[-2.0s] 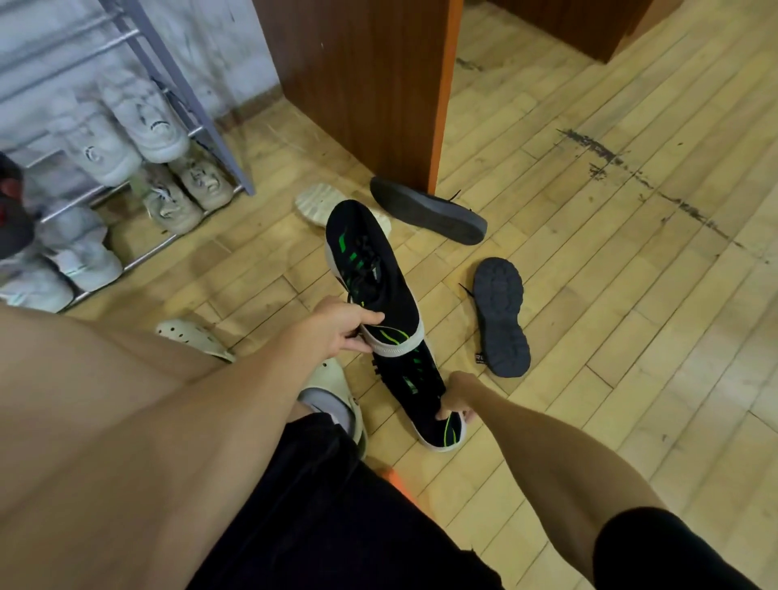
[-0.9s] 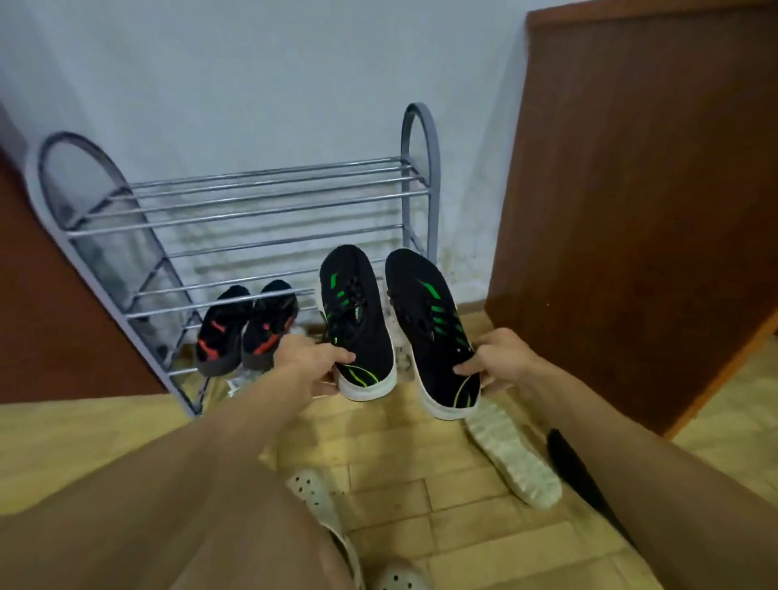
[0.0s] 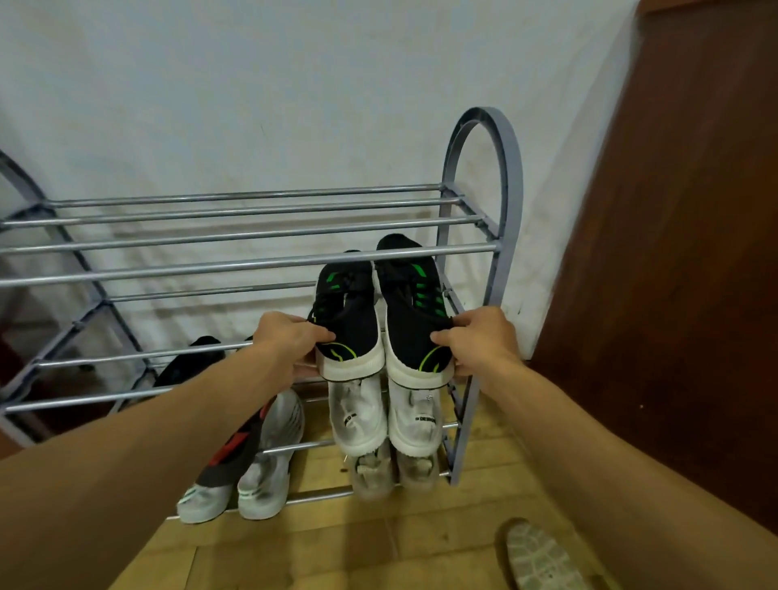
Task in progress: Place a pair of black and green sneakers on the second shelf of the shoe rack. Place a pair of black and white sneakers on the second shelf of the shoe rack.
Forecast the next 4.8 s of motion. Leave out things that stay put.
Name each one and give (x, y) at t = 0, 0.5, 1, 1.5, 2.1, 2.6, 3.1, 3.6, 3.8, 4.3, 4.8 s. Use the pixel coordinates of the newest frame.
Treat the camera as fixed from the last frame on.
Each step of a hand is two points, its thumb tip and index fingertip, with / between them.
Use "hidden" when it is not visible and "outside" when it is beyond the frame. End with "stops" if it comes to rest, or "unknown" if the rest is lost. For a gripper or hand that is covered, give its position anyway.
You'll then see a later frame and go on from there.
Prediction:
black and white patterned sneaker: outside outside outside outside outside outside outside (561, 544) (388, 360) outside outside
left hand: (338, 340)/(331, 334) (325, 369)/(323, 366) outside unknown
right hand: (430, 333)/(441, 329) (458, 354)/(461, 348) outside outside outside outside outside outside outside unknown

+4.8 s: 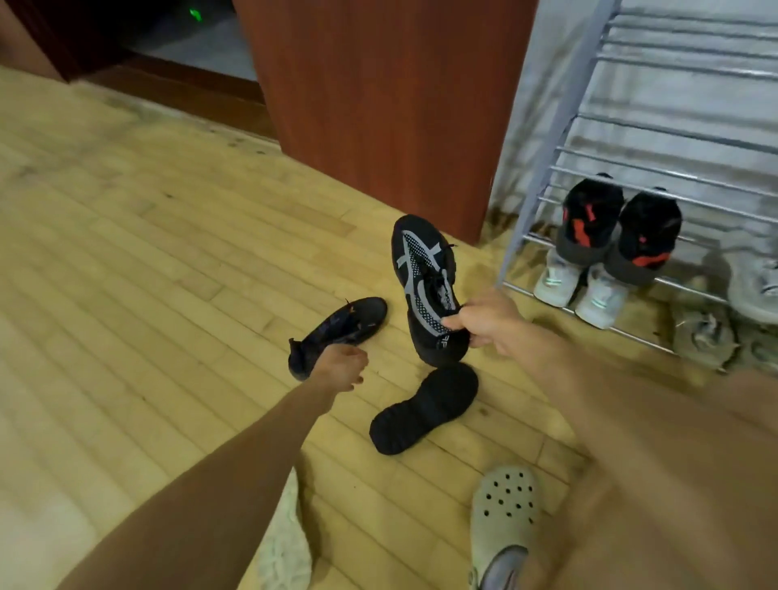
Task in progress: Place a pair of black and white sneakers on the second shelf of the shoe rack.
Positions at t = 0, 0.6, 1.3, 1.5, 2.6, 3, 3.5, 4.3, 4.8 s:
black and white patterned sneaker: (429, 290) (454, 347) (471, 344) (489, 344) (508, 366) (496, 322) (689, 220) (705, 171) (721, 161)
black and white patterned sneaker: (423, 408) (418, 416) (423, 394) (435, 419) (444, 435) (432, 324) (578, 203) (636, 156) (653, 145)
left hand: (363, 359)/(369, 358) (399, 430)/(384, 418) (410, 422)/(406, 391) (425, 470)/(426, 459) (442, 473)/(430, 466) (439, 365)/(430, 359) (571, 253)/(555, 236) (654, 153)/(623, 152) (649, 165)/(621, 172)
right hand: (438, 323)/(453, 318) (469, 370)/(482, 367) (480, 372)/(496, 375) (495, 369)/(511, 375) (513, 387)/(530, 391) (511, 352)/(516, 355) (718, 263)/(723, 268) (728, 172)/(734, 177) (737, 200)/(737, 207)

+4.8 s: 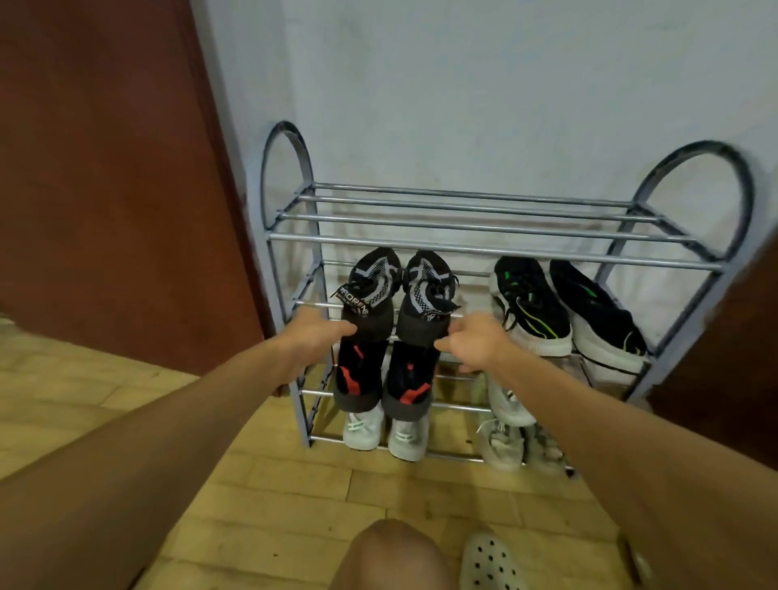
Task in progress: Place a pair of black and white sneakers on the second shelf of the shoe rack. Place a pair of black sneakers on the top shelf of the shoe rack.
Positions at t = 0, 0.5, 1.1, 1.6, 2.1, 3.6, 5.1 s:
left hand: (355, 324)/(338, 330) (84, 552)/(73, 517) outside outside outside outside outside
right hand: (435, 344)/(443, 344) (184, 525)/(218, 497) outside outside outside outside outside

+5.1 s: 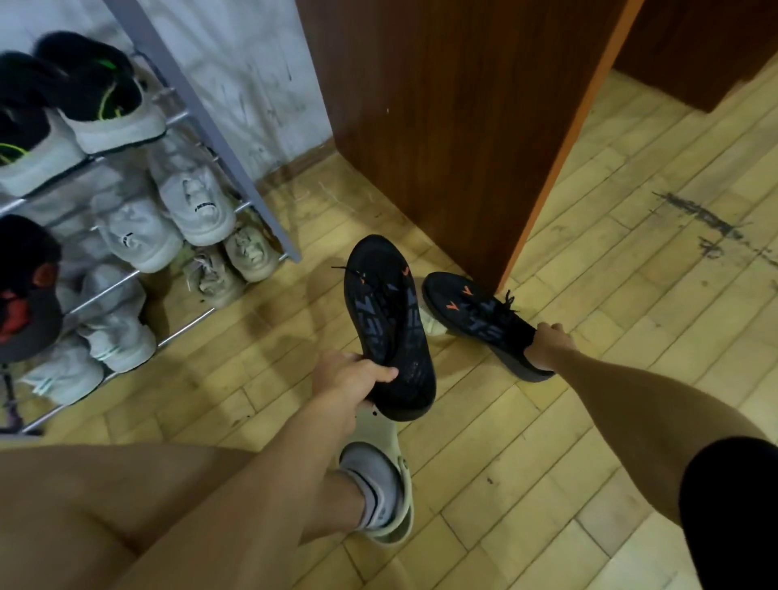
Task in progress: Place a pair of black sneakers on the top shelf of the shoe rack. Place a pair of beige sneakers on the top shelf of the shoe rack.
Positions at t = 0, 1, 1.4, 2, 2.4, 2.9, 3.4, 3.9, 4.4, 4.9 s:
black sneaker with small orange marks: (389, 327) (161, 152) outside outside outside stops
black sneaker with small orange marks: (486, 324) (305, 131) outside outside outside stops
beige sneaker: (395, 287) (395, 287) (395, 287) (395, 287) (395, 287) (395, 287) (395, 287) (399, 300) (371, 340) (370, 348)
left hand: (398, 372)/(384, 364) (149, 245)/(106, 230) outside outside outside (149, 132)/(179, 129) (332, 307)/(328, 313) (330, 351)/(310, 351) (327, 364)/(308, 374) (306, 366)/(293, 381)
right hand: (530, 346)/(540, 335) (353, 247)/(381, 214) outside outside outside (316, 133)/(346, 144) (426, 289)/(436, 280) (421, 331)/(439, 304) (400, 346)/(411, 322) (384, 379)/(390, 370)

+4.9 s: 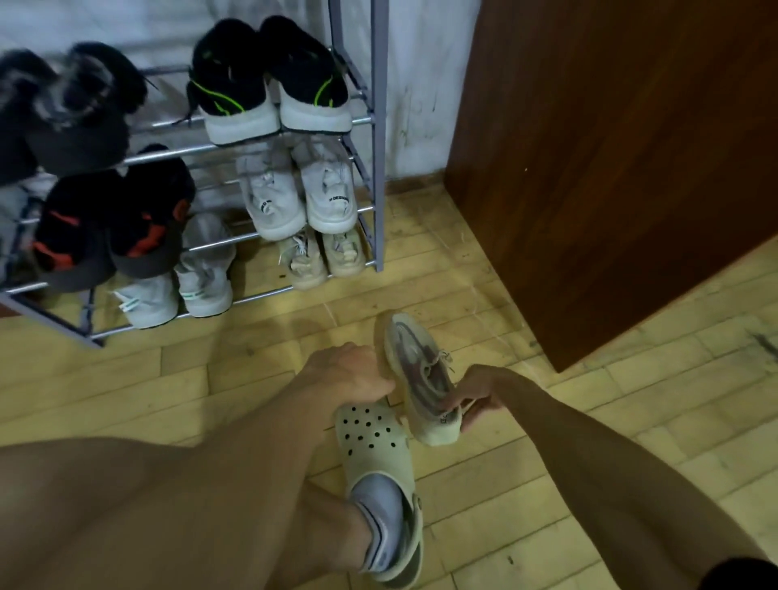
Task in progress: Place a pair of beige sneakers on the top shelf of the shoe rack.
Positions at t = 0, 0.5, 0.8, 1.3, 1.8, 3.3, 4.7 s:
beige sneaker: (422, 378) (309, 145) outside outside outside outside outside
left hand: (390, 380)/(369, 388) (315, 237)/(296, 237) outside unknown
right hand: (444, 417)/(446, 409) (335, 272)/(328, 226) outside outside outside outside outside

